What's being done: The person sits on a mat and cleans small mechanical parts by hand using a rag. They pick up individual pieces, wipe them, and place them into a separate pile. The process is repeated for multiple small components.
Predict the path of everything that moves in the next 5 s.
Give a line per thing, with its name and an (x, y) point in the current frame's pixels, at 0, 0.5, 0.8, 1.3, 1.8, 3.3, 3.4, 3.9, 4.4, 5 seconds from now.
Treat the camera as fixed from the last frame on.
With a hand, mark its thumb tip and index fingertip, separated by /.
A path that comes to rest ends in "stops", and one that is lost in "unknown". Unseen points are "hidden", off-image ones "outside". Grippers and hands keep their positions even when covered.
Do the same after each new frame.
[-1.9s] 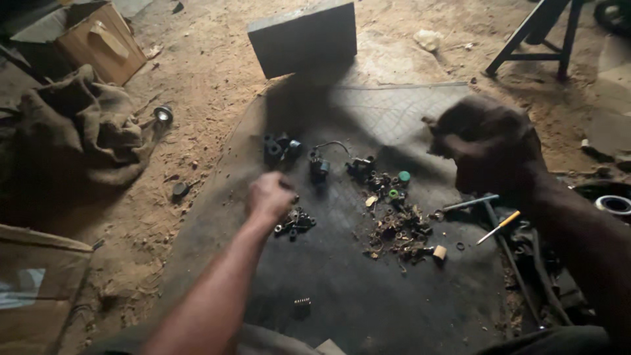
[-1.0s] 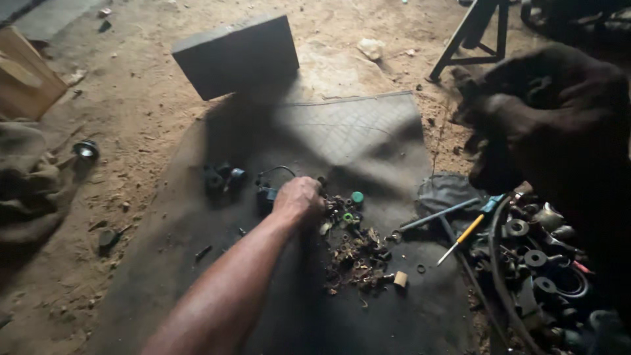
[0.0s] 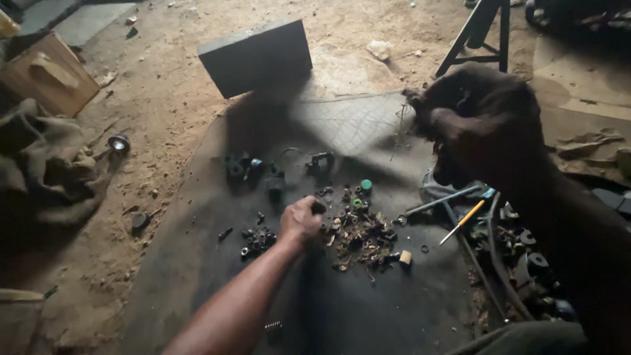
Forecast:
dark greasy rag: (452, 123) (435, 129) (401, 148) (332, 208) (354, 213) (351, 199) (337, 210) (358, 207) (369, 200) (384, 189)
small metal nut: hidden (325, 220) (318, 211) (311, 218) (322, 218) (324, 212) (315, 215) (323, 215) (327, 215) (315, 213)
left hand: (318, 213)/(322, 205) (326, 230)/(323, 222) (316, 211)/(318, 209) (307, 213)/(317, 212) (314, 219)/(321, 208) (322, 221)/(328, 212) (320, 226)/(330, 215) (322, 216)/(330, 210) (322, 219)/(330, 214) (314, 219)/(314, 210)
right hand: (431, 114)/(429, 103) (415, 122)/(414, 115) (383, 144)/(378, 140) (322, 218)/(322, 210) (337, 215)/(339, 204) (332, 208)/(325, 195) (332, 221)/(323, 208) (349, 217)/(337, 209) (356, 215)/(350, 200) (373, 176)/(368, 170)

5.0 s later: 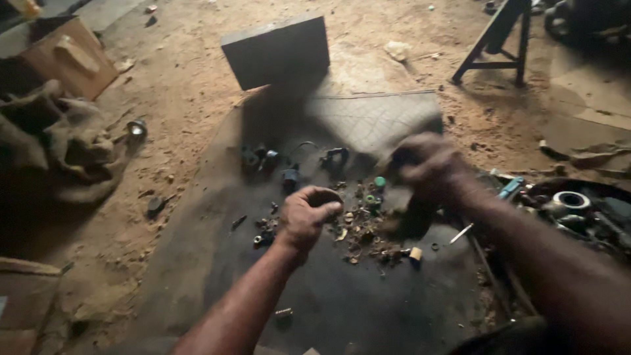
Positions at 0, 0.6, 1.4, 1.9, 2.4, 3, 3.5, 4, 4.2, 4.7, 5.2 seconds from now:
dark greasy rag: (409, 182) (464, 141) (426, 163) (381, 184) (362, 201) (383, 184) (375, 196) (389, 185) (372, 198) (398, 185) (522, 123)
small dark metal fitting: hidden hidden (338, 206) (338, 205) (336, 207) (342, 203) (343, 198) (351, 192) (343, 199) (331, 191) hidden
left hand: (337, 208)/(337, 200) (292, 221)/(289, 207) (339, 199)/(340, 203) (338, 197)/(341, 200) (335, 200)/(346, 198) (335, 195)/(341, 197) (336, 190)/(346, 193) (342, 195)/(347, 183) (348, 202)/(347, 189) (325, 194)/(326, 188) (281, 220)/(278, 210)
right hand: (399, 169)/(394, 163) (461, 125)/(454, 119) (409, 146)/(403, 139) (365, 192)/(363, 185) (353, 212)/(341, 193) (357, 190)/(356, 180) (359, 196)/(351, 186) (364, 190)/(362, 177) (355, 204)/(350, 195) (373, 167)/(372, 163) (513, 76)/(512, 78)

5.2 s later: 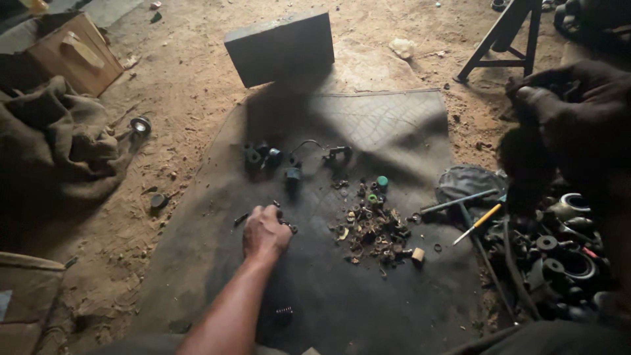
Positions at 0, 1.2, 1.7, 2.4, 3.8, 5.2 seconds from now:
dark greasy rag: (532, 128) (504, 120) (522, 124) (376, 195) (447, 129) (355, 213)
small metal bolt: hidden hidden (361, 190) (332, 193) (340, 212) (336, 203)
left hand: (283, 223)/(280, 212) (346, 204)/(352, 198) (357, 194)/(357, 188) (327, 195)/(333, 187) (335, 212)/(341, 202) (338, 202)/(332, 193)
right hand: (524, 80)/(523, 81) (499, 91)/(491, 100) (500, 88)/(501, 85) (353, 188)/(350, 183) (407, 157)/(398, 167) (350, 219)/(352, 203)

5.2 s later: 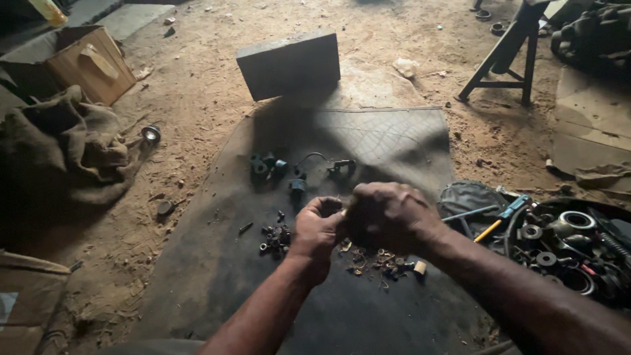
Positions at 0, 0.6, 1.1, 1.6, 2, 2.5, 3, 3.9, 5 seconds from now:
dark greasy rag: (363, 219) (392, 185) (431, 184) (428, 176) (425, 166) (427, 175) (424, 182) (410, 180) (445, 158)
small coil spring: (289, 322) (289, 322) (289, 322) (282, 282) (275, 242) stops
small metal bolt: (344, 210) (302, 185) (269, 236) hidden hidden hidden hidden hidden hidden
left hand: (346, 208)/(340, 200) (306, 196)/(302, 178) (276, 243)/(267, 230) (295, 303)/(299, 304) (281, 234)/(268, 221) (297, 257)/(255, 219) (304, 242)/(281, 206) (286, 231)/(269, 203) (319, 237)/(319, 228)
right hand: (358, 225)/(359, 210) (391, 181)/(377, 171) (418, 174)/(409, 168) (419, 172)/(413, 168) (418, 175)/(415, 172) (431, 180)/(425, 173) (426, 185)/(419, 177) (405, 184)/(409, 174) (450, 155)/(445, 146)

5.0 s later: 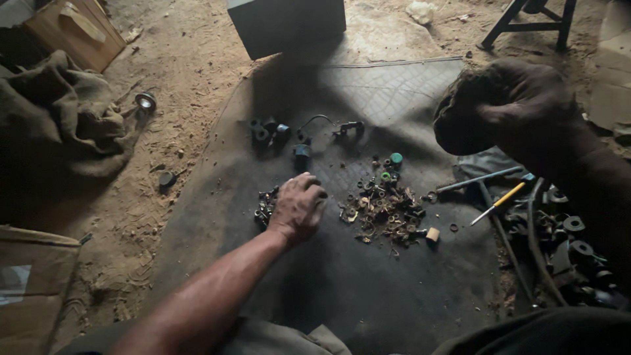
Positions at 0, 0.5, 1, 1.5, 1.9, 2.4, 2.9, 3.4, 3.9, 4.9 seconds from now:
dark greasy rag: (465, 113) (440, 122) (431, 129) (424, 147) (411, 156) (414, 165) (419, 155) (390, 175) (374, 191) (406, 150)
few small metal washers: hidden hidden (342, 201) (343, 199) (352, 198) (368, 187) (361, 194) (363, 209) (365, 209) (369, 209)
left hand: (323, 205)/(323, 195) (350, 218)/(351, 209) (342, 193)/(342, 192) (336, 193)/(348, 189) (357, 191)/(362, 185) (369, 177)/(381, 177) (357, 178)/(359, 185) (331, 169)/(389, 174) (330, 169)/(386, 166) (326, 167)/(381, 167)
right hand: (471, 109)/(465, 99) (437, 127)/(435, 111) (427, 125)/(417, 106) (423, 152)/(416, 131) (408, 166)/(402, 146) (394, 178)/(403, 169) (423, 153)/(417, 140) (383, 185)/(375, 173) (376, 195)/(375, 174) (413, 152)/(404, 134)

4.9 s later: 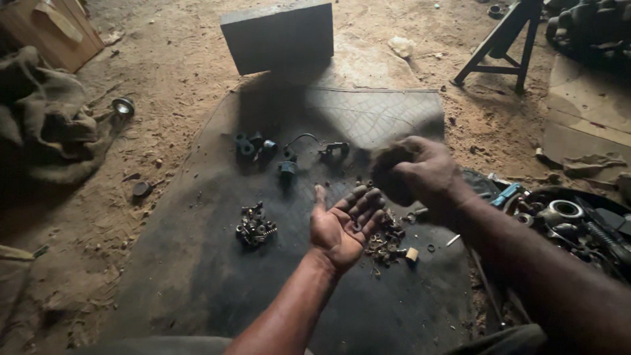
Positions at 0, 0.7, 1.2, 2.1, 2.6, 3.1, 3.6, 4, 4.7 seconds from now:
dark greasy rag: (392, 173) (400, 163) (416, 150) (414, 150) (415, 150) (423, 146) stops
few small metal washers: (355, 227) (331, 231) hidden hidden hidden hidden hidden hidden hidden
left hand: (315, 185)/(366, 187) (290, 183)/(343, 184) (238, 159)/(256, 190) (333, 218)/(330, 210) (343, 229)/(356, 198) (355, 208)/(358, 193) (343, 225)/(339, 214) (331, 204)/(326, 204) (316, 206)/(308, 205)
right hand: (398, 175)/(390, 158) (398, 165)/(386, 154) (415, 151)/(404, 143) (415, 151)/(406, 141) (418, 152)/(409, 139) (420, 149)/(412, 138) (418, 147)/(410, 134) (415, 148)/(408, 137) (421, 146)/(414, 132)

